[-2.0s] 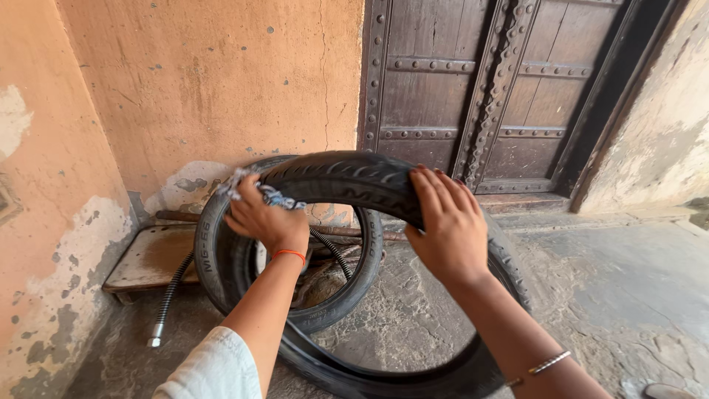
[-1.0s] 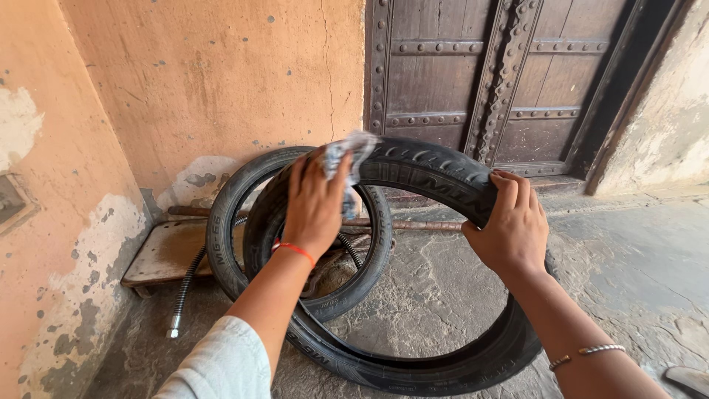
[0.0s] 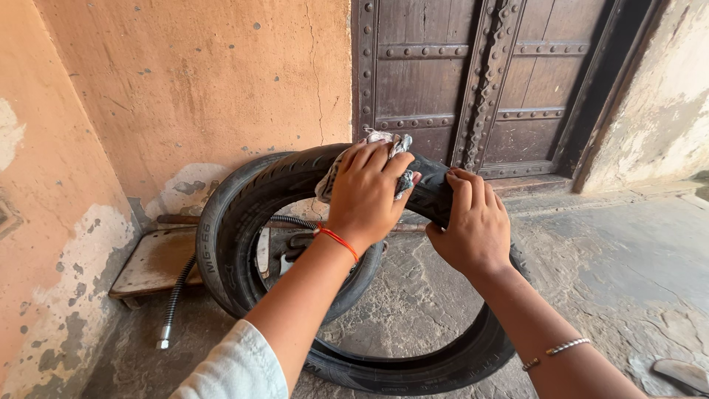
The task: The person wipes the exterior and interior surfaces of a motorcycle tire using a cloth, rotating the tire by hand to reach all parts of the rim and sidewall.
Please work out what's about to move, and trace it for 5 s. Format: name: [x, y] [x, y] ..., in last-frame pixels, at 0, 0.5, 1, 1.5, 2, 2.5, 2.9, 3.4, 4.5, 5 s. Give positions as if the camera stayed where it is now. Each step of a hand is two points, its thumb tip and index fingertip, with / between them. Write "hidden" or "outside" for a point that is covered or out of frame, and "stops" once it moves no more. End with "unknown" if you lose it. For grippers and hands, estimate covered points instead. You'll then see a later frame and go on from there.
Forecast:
black motorcycle tire (MG-88): [371, 268] [380, 268] [391, 268] [438, 280] [457, 282] [443, 282] [445, 283] [451, 283] [456, 286] [437, 280]
blue and white patterned cloth: [382, 155] [289, 167] [313, 162] [365, 177] [323, 200] [401, 161] [350, 173] [321, 186] [303, 228] [363, 208]
left hand: [413, 174]/[404, 160] [302, 158]/[296, 157] [325, 157]/[314, 160] [378, 175]/[375, 171] [322, 180]/[323, 197] [423, 164]/[413, 169] [361, 169]/[362, 171] [323, 171]/[324, 188] [297, 199]/[299, 217] [399, 144]/[385, 181]
right hand: [435, 222]/[453, 175] [450, 224]/[469, 178] [429, 187]/[454, 166] [422, 182]/[441, 155] [468, 172]/[479, 166] [430, 178]/[445, 172] [429, 175]/[443, 169] [433, 173]/[445, 167] [446, 177]/[457, 175] [430, 179]/[443, 174]

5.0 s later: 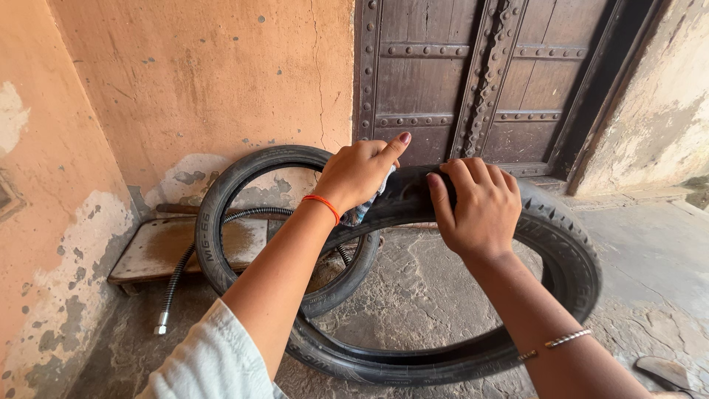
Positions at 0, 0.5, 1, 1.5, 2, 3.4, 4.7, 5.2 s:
black motorcycle tire (MG-88): [438, 275] [442, 274] [457, 278] [469, 274] [488, 278] [426, 269] [511, 286] [493, 271]
blue and white patterned cloth: [366, 202] [306, 237] [290, 281] [339, 223] [331, 235] [407, 196] [545, 260] [432, 186]
left hand: [404, 139]/[389, 176] [324, 199]/[325, 216] [328, 238]/[325, 251] [366, 192]/[362, 206] [352, 274]/[348, 226] [421, 192]/[426, 181] [535, 262]/[553, 248] [468, 196]/[426, 162]
right hand: [434, 174]/[447, 170] [493, 163]/[494, 164] [399, 223]/[424, 178] [402, 205]/[428, 170] [392, 202]/[420, 185] [452, 160]/[491, 164] [530, 216]/[531, 172] [506, 190]/[520, 165]

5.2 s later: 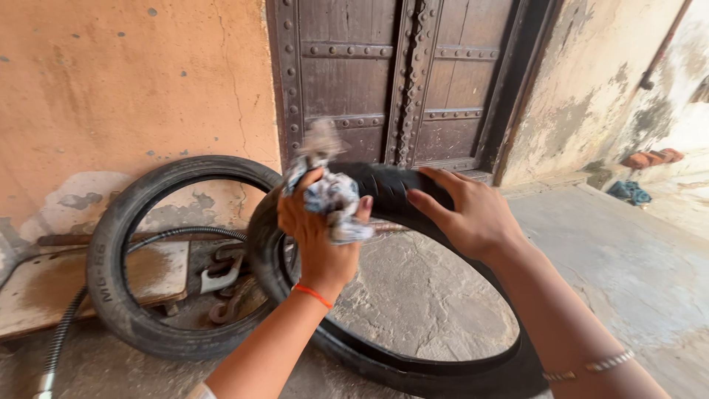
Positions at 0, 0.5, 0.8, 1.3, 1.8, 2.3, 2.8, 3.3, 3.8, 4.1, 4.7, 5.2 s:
black motorcycle tire (MG-88): [404, 280] [378, 268] [376, 263] [376, 265] [377, 268] [379, 268] [401, 266] [384, 266] [389, 272] stops
blue and white patterned cloth: [330, 194] [399, 214] [325, 172] [298, 197] [321, 174] [294, 174] [349, 184] [290, 178] [282, 191] [248, 214] [326, 194] [288, 181]
left hand: [370, 203]/[322, 168] [415, 227]/[417, 168] [321, 211]/[322, 164] [326, 217]/[304, 164] [328, 185]/[327, 157] [305, 178]/[289, 161] [360, 204]/[363, 166] [313, 177]/[301, 164] [307, 201]/[290, 173] [265, 206]/[250, 191] [324, 170]/[336, 187] [315, 161]/[305, 176]
right hand: [408, 193]/[425, 165] [405, 181]/[412, 191] [370, 166]/[374, 164] [378, 164]/[377, 156] [376, 159]/[377, 154] [385, 159]/[390, 157] [459, 170]/[454, 171] [396, 164]/[399, 160] [419, 180]/[418, 169] [418, 181]/[416, 168] [411, 177]/[412, 166] [403, 180]/[408, 164]

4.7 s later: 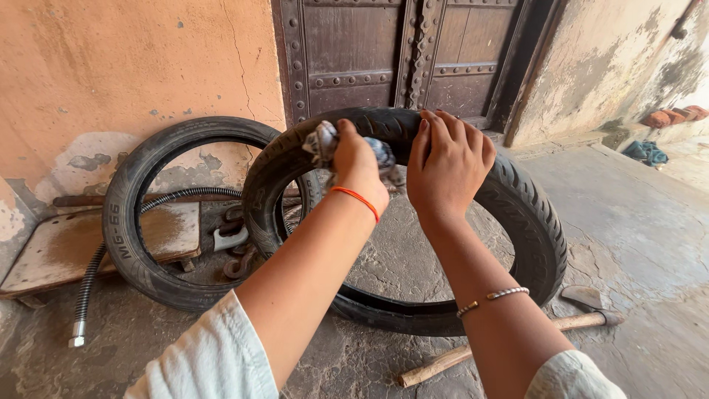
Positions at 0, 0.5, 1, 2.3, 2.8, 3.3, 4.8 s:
black motorcycle tire (MG-88): [404, 222] [406, 219] [411, 226] [415, 225] [410, 226] [403, 226] [429, 231]
blue and white patterned cloth: [338, 147] [299, 135] [360, 104] [351, 134] [257, 189] [318, 168] [356, 134]
left hand: [337, 121]/[348, 141] [327, 113]/[316, 130] [388, 128]/[364, 99] [362, 158]/[364, 118] [256, 168]/[271, 175] [320, 137]/[347, 157] [346, 117]/[374, 118]
right hand: [428, 125]/[428, 115] [420, 128]/[425, 112] [418, 123]/[430, 120] [451, 127]/[454, 134] [415, 129]/[424, 133] [415, 123]/[423, 127] [393, 109]/[423, 124]

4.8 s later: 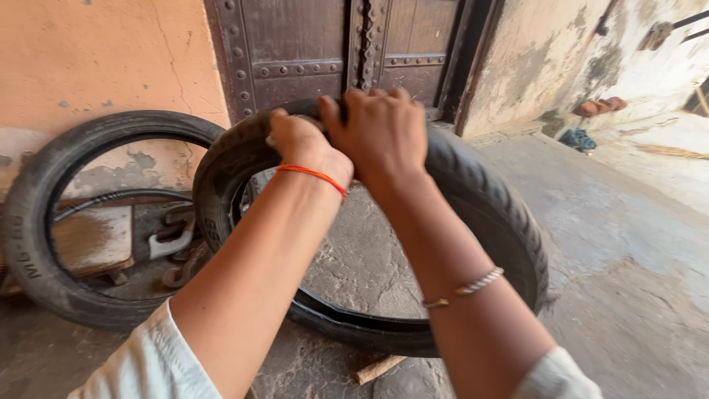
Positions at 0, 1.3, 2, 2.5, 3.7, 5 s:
black motorcycle tire (MG-88): [371, 227] [299, 230] [320, 234] [325, 234] [300, 223] [308, 216]
blue and white patterned cloth: [290, 127] [228, 148] [223, 152] [198, 174] [247, 189] [266, 187]
left hand: [278, 109]/[310, 110] [204, 118]/[219, 116] [181, 133]/[196, 138] [154, 163]/[174, 162] [230, 165]/[210, 159] [252, 158]/[254, 158]
right hand: [322, 99]/[358, 115] [388, 114]/[386, 115] [290, 104]/[318, 103] [285, 111]/[319, 113] [247, 143]/[272, 98] [282, 164]/[286, 96]

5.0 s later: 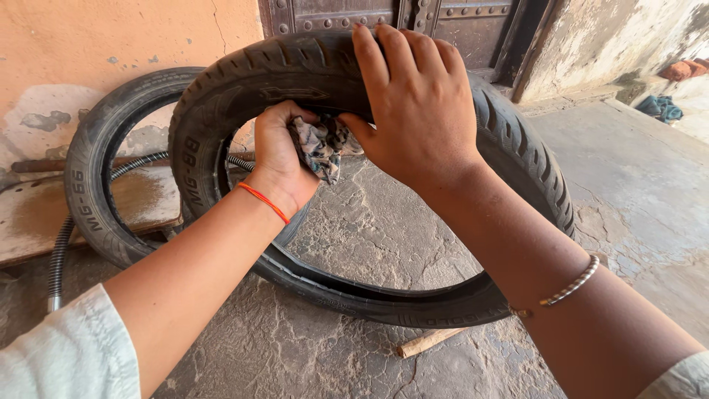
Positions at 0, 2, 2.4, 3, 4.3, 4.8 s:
black motorcycle tire (MG-88): [372, 180] [363, 172] [374, 184] [386, 183] [414, 184] [422, 190]
blue and white patterned cloth: [323, 144] [312, 134] [321, 147] [352, 241] [352, 275] [349, 284]
left hand: [309, 108]/[311, 109] [268, 87]/[301, 96] [297, 108]/[311, 115] [343, 267]/[354, 253] [336, 301]/[357, 276] [340, 280]/[344, 268]
right hand: [347, 115]/[363, 22] [410, 316]/[396, 279] [391, 315]/[376, 280] [398, 312]/[378, 284] [388, 323]/[373, 287] [384, 327]/[373, 290]

